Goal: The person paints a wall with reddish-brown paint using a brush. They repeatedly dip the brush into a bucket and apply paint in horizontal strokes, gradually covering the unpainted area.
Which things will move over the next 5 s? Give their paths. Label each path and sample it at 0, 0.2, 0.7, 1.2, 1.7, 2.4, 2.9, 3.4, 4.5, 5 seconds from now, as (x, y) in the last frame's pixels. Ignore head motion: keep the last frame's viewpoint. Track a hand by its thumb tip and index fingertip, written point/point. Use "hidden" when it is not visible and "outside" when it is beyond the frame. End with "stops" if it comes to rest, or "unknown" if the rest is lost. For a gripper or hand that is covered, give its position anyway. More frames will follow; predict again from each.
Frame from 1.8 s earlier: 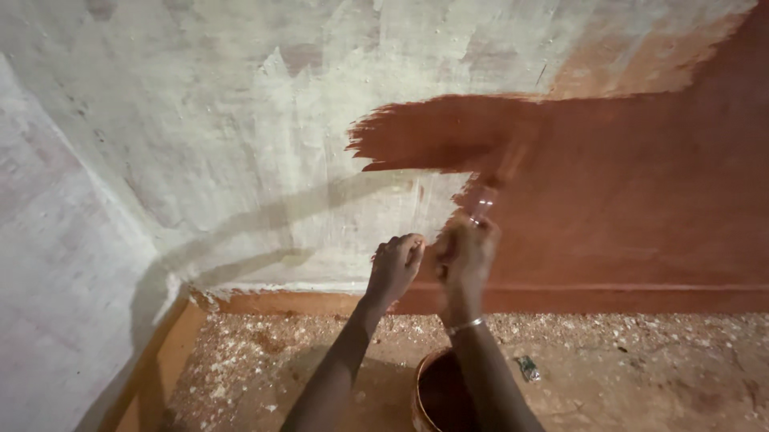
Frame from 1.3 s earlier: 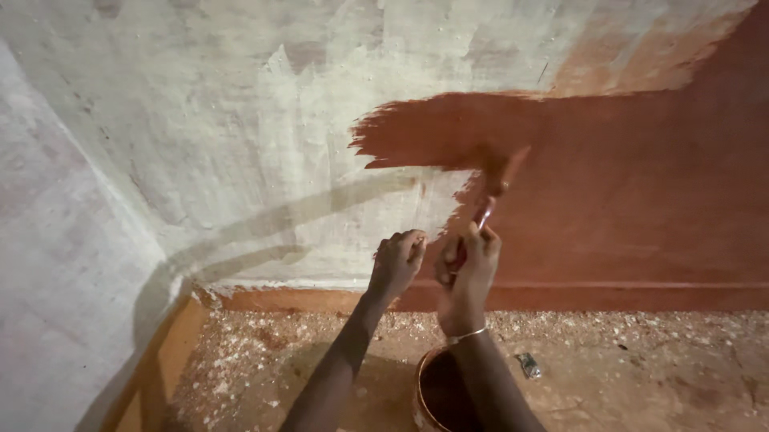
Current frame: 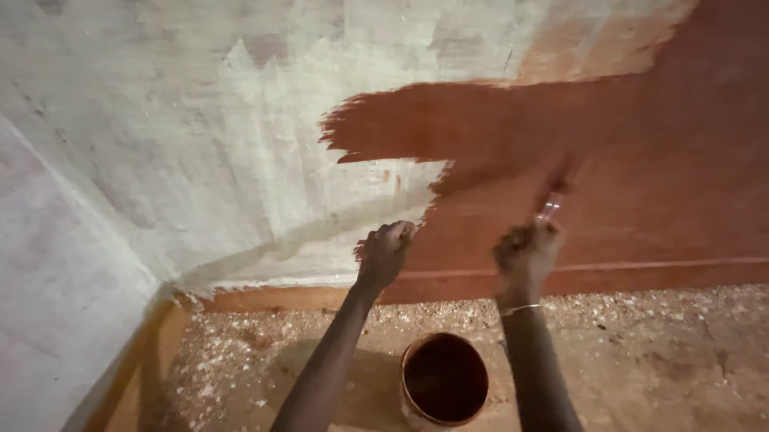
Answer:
wide paintbrush with maroon handle: (552, 204) (381, 206) (612, 179) (490, 353) (462, 372) (460, 376) (461, 349) (514, 327) (543, 311) (517, 332)
left hand: (415, 230)/(411, 229) (423, 231)/(424, 229) (436, 265)/(433, 259) (369, 356)/(367, 350) (389, 371)/(402, 338) (397, 372)/(405, 341) (397, 372)/(403, 341) (392, 375)/(400, 337) (395, 379)/(402, 340) (391, 386)/(384, 376)
right hand: (533, 206)/(525, 218) (428, 228)/(408, 230) (594, 226)/(601, 205) (507, 356)/(513, 350) (474, 375)/(481, 373) (463, 375)/(480, 370) (472, 349)/(475, 355) (544, 320)/(542, 315) (584, 312)/(585, 304) (560, 321)/(555, 329)

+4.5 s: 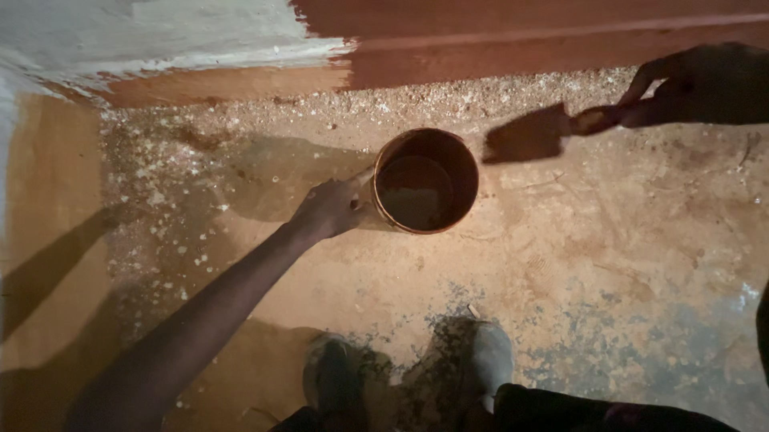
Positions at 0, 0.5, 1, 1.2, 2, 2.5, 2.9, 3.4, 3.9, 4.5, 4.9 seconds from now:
wide paintbrush with maroon handle: (565, 126) (521, 152) (488, 159) (507, 153) (574, 112) (539, 144) (561, 129) (550, 136) (522, 146) (558, 122) (542, 146)
left hand: (363, 211)/(372, 164) (359, 215)/(352, 204) (365, 213)/(362, 178) (366, 211)/(355, 193) (362, 209)/(367, 161) (364, 212)/(370, 160) (366, 215)/(369, 163) (360, 211)/(370, 167) (368, 211)/(365, 181) (368, 214)/(369, 159) (369, 213)/(372, 157)
right hand: (626, 129)/(629, 117) (583, 140)/(571, 149) (512, 151)/(540, 140) (529, 146)/(556, 139) (619, 110)/(649, 104) (558, 152)/(584, 126) (605, 137)/(619, 113) (611, 116)/(599, 119) (581, 132)/(578, 131) (627, 98)/(634, 111) (620, 138)/(637, 134)

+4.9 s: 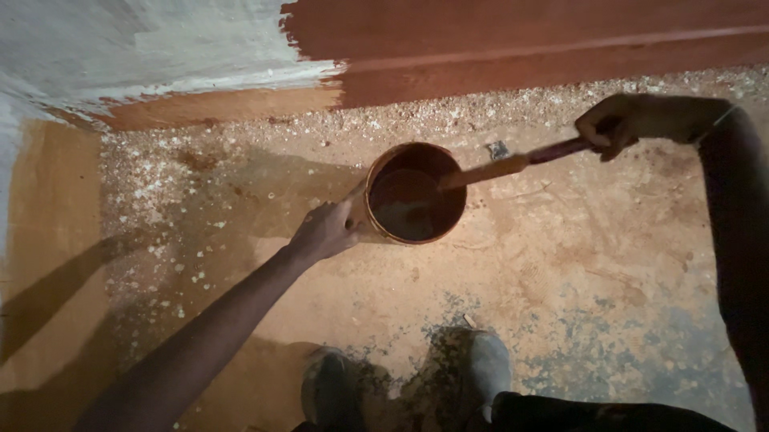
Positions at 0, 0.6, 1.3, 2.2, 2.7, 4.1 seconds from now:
wide paintbrush with maroon handle: (526, 160) (559, 134) outside outside outside outside
left hand: (362, 227)/(364, 173) (356, 230)/(359, 181) (343, 72)/(330, 35) (334, 40)/(326, 6) outside (345, 40)/outside
right hand: (598, 151)/(613, 146) (627, 138)/(635, 129) outside (361, 66)/(367, 74) (498, 36)/(505, 64) (364, 72)/(361, 76)

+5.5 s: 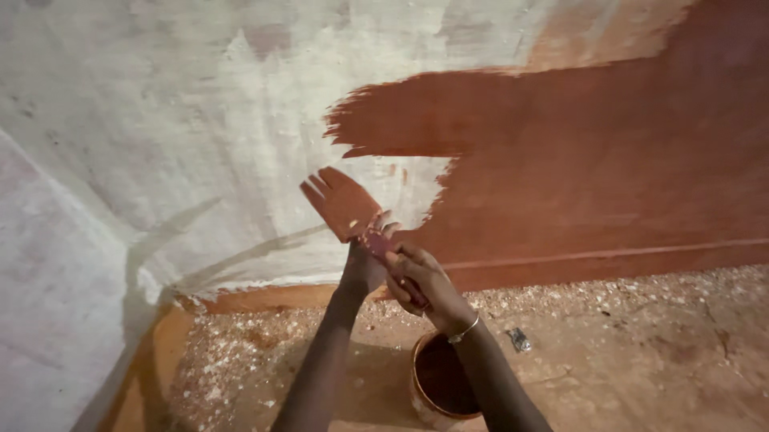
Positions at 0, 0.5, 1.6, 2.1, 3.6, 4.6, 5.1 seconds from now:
wide paintbrush with maroon handle: (367, 233) (456, 206) (397, 205) (354, 225) (384, 203) (343, 201) (415, 205)
right hand: (393, 252)/(396, 264) (451, 219)/(453, 238) (404, 232)/(397, 237) (378, 244)/(372, 246) (387, 231)/(383, 236) (353, 227)/(351, 231) (397, 223)/(394, 228)

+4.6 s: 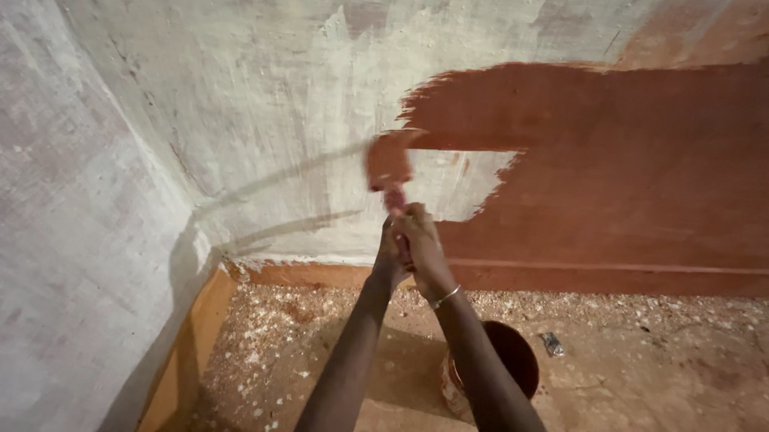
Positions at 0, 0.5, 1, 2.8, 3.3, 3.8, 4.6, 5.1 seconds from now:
wide paintbrush with maroon handle: (392, 190) (464, 199) (458, 193) (465, 189) (444, 181) (400, 175) (476, 180) (441, 164)
left hand: (438, 241)/(440, 229) (430, 238)/(426, 216) (430, 242)/(429, 213) (430, 240)/(430, 214) (430, 230)/(421, 209) (425, 229)/(425, 211) (439, 243)/(436, 215) (429, 238)/(427, 216)
right hand: (400, 216)/(397, 220) (444, 215)/(440, 221) (447, 211)/(444, 216) (444, 209)/(440, 213) (432, 206)/(426, 211) (411, 209)/(408, 211) (458, 198)/(452, 198) (437, 194)/(430, 199)

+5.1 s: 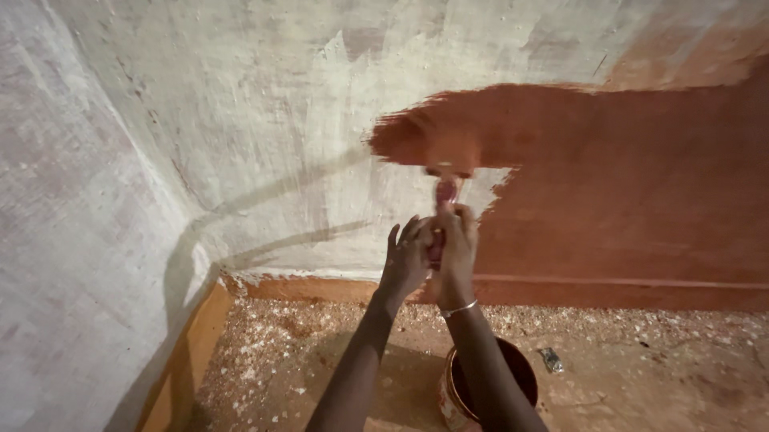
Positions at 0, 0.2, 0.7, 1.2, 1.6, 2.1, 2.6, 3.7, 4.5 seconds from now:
wide paintbrush with maroon handle: (447, 181) (467, 188) (493, 188) (496, 182) (399, 188) (426, 183) (528, 215) (562, 226) (580, 230)
left hand: (432, 254)/(431, 231) (442, 255)/(431, 227) (434, 250)/(436, 227) (433, 250)/(436, 231) (449, 263)/(438, 231) (443, 256)/(437, 229) (432, 252)/(437, 233) (437, 258)/(441, 238) (439, 255)/(443, 234)
right hand: (442, 210)/(435, 215) (451, 211)/(443, 214) (474, 206)/(467, 209) (480, 206)/(473, 207) (428, 214)/(421, 219) (445, 212)/(437, 216) (505, 240)/(509, 236) (539, 247)/(547, 242) (555, 244)/(567, 243)

